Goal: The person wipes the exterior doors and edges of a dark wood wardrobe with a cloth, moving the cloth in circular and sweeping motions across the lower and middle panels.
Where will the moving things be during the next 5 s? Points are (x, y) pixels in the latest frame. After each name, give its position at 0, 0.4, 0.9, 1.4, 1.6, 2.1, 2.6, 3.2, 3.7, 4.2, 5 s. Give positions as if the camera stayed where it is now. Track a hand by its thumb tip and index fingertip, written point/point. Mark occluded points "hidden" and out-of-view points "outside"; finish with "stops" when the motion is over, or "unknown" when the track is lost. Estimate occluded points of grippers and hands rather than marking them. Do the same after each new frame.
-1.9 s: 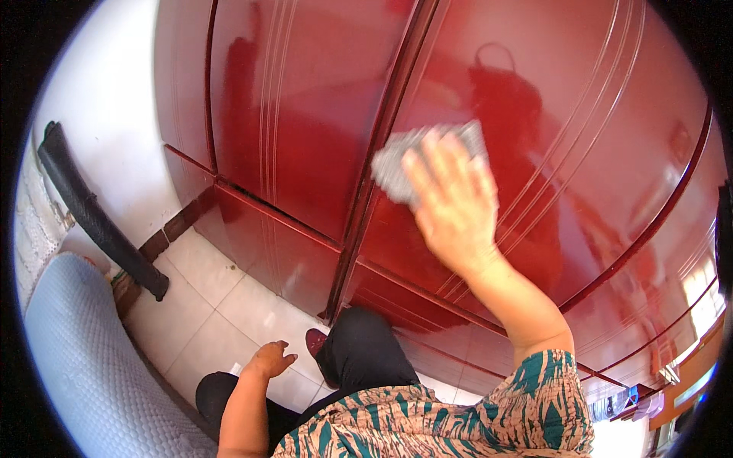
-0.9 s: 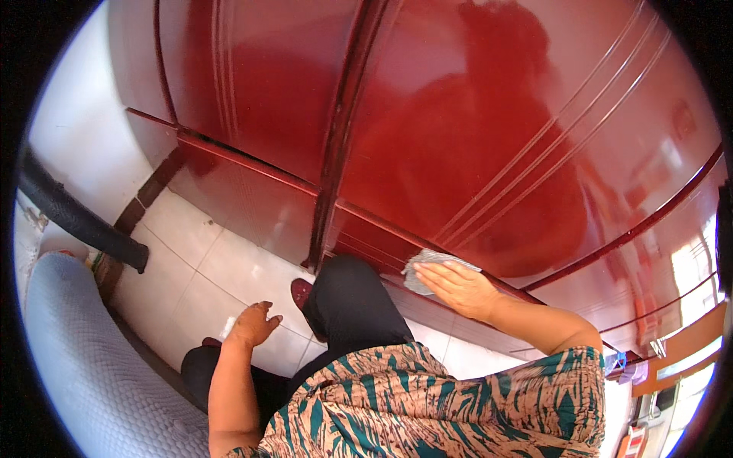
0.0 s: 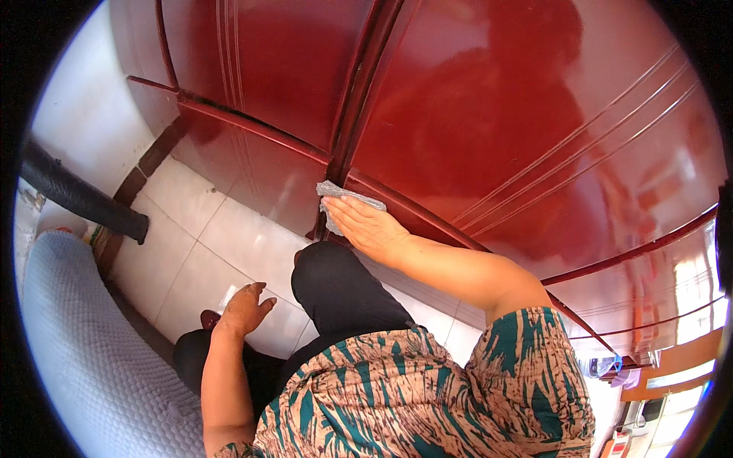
gray cleaning cloth: (346, 203) (414, 261) (499, 309) (394, 241) (350, 212) (375, 235) (346, 227) (395, 278) (389, 268) (403, 277) (462, 300)
left hand: (273, 301)/(261, 286) (274, 301)/(263, 285) (268, 299)/(260, 282) (270, 300)/(260, 284) (269, 305)/(258, 290) (278, 320)/(266, 302) (272, 318)/(260, 301) (247, 313)/(240, 294) (254, 319)/(249, 301) (236, 315)/(231, 301) (252, 319)/(241, 303)
right hand: (354, 230)/(334, 208) (421, 283)/(402, 268) (506, 326)/(491, 315) (399, 261)/(382, 241) (353, 235)/(336, 214) (383, 259)/(366, 242) (359, 254)/(343, 239) (404, 298)/(398, 287) (401, 287)/(389, 274) (410, 296)/(403, 282) (466, 320)/(454, 307)

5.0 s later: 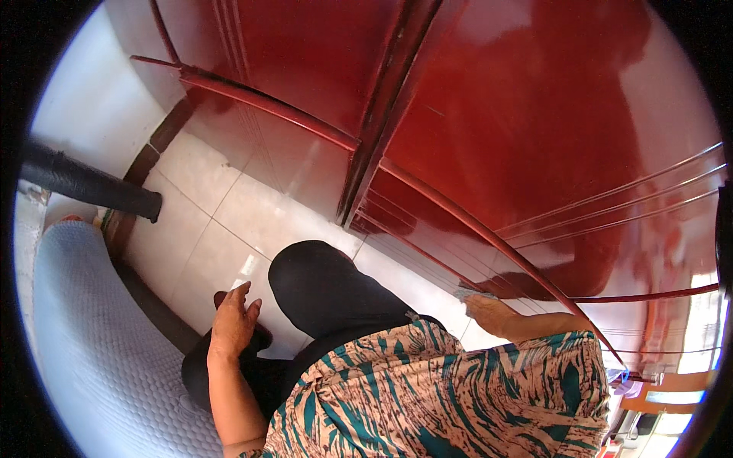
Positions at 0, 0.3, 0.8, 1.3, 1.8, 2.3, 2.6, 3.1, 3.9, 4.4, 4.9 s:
gray cleaning cloth: (472, 295) (367, 227) (418, 262) (397, 208) (343, 251) (254, 233) (259, 226) (211, 217) (225, 114) (248, 138) (341, 189)
left hand: (257, 303)/(247, 285) (256, 297)/(246, 282) (264, 296)/(254, 280) (262, 290)/(252, 275) (263, 272)/(259, 252) (241, 241)/(254, 227) (245, 229)/(251, 221) (206, 214)/(221, 207) (260, 121)/(226, 111) (275, 148)/(250, 138) (376, 233)/(361, 192)
right hand: (473, 316)/(463, 302) (380, 254)/(367, 235) (419, 285)/(418, 279) (408, 240)/(392, 216) (370, 251)/(352, 229) (272, 222)/(261, 215) (284, 213)/(283, 203) (278, 278)/(279, 271) (294, 342)/(288, 330) (287, 342)/(279, 330) (296, 348)/(286, 339)

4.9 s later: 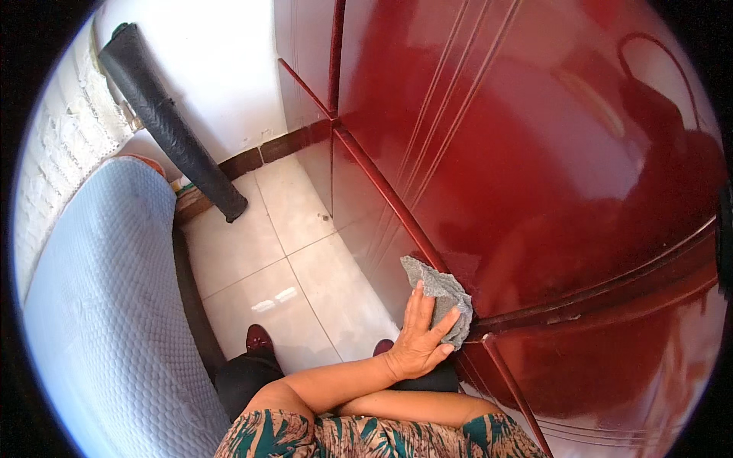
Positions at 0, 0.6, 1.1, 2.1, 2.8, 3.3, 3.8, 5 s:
gray cleaning cloth: (440, 300) (344, 160) (387, 301) (373, 300) (415, 281) (462, 290) (425, 163) (449, 253)
left hand: (453, 347)/(456, 310) (357, 166)/(339, 149) (380, 287)/(394, 290) (367, 287)/(385, 286) (438, 298)/(402, 264) (463, 330)/(472, 291) (474, 228)/(428, 157) (472, 328)/(466, 269)
right hand: (325, 402)/(317, 390) (326, 412)/(321, 398) (328, 407)/(322, 400) (328, 406)/(327, 393) (319, 388)/(311, 373) (315, 379)/(307, 361) (314, 369)/(313, 358) (310, 382)/(310, 367)

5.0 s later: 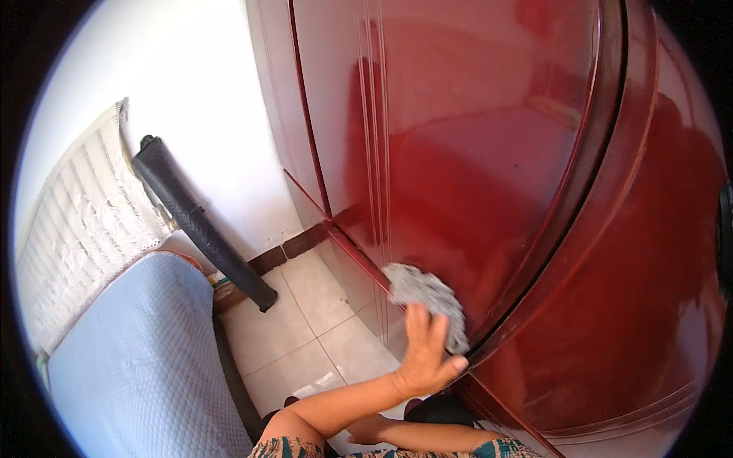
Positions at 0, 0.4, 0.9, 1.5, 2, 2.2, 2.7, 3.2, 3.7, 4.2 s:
gray cleaning cloth: (428, 303) (368, 191) (381, 206) (321, 131) (507, 174) (522, 140) (314, 135) (433, 282) (392, 301) (322, 400)
left hand: (465, 362)/(443, 313) (412, 235)/(374, 189) (436, 260)/(389, 204) (352, 146)/(326, 131) (533, 278)/(529, 183) (545, 262)/(550, 160) (334, 137)/(311, 131) (459, 335)/(439, 289) (379, 322)/(380, 300) (302, 402)/(304, 392)
right hand: (345, 439)/(345, 427) (350, 436)/(350, 426) (345, 434)/(349, 425) (346, 430)/(350, 421) (346, 431)/(350, 422) (347, 433)/(350, 424) (345, 437)/(348, 427) (349, 434)/(349, 423) (331, 422)/(321, 405) (329, 392)/(315, 390)

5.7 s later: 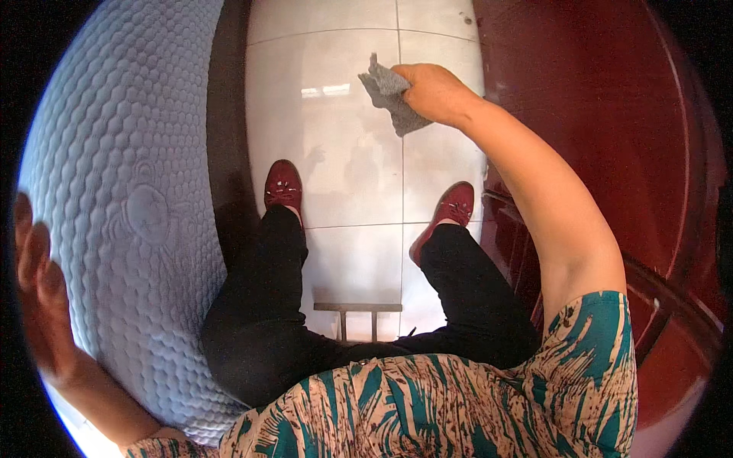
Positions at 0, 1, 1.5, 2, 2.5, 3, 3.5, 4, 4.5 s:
gray cleaning cloth: (394, 96) (328, 163) (322, 129) (381, 151) (259, 67) (323, 45) hidden hidden hidden
right hand: (404, 97)/(389, 88) (349, 182)/(334, 158) (341, 122)/(322, 114) (401, 140)/(381, 129) (342, 123)/(341, 102) (372, 200)/(371, 177) (383, 228)/(375, 201) (382, 247)/(368, 229) (377, 222)/(362, 210)

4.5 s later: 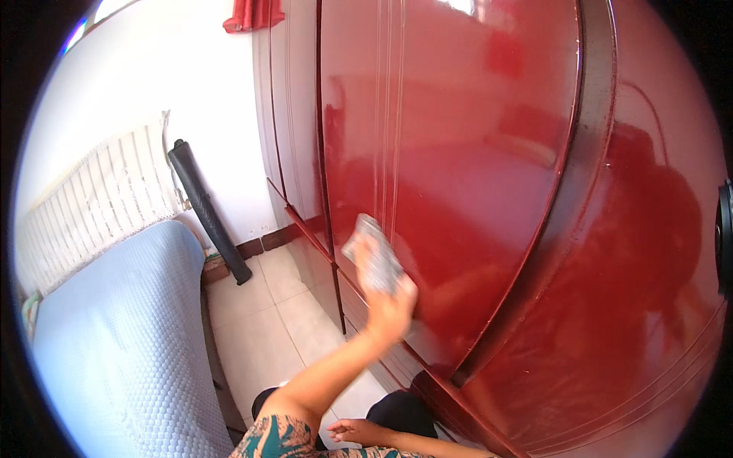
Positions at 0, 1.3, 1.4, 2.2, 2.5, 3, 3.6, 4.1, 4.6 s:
gray cleaning cloth: (372, 254) (388, 134) (336, 135) (541, 98) (354, 37) (382, 10) (475, 286) (368, 254) (408, 323)
left hand: (410, 283)/(377, 241) (413, 160)/(390, 113) (342, 134)/(323, 124) (568, 160)/(581, 72) (366, 37)/(343, 19) (403, 9)/outside (485, 347)/(495, 294) (386, 270)/(358, 237) (428, 341)/(398, 304)

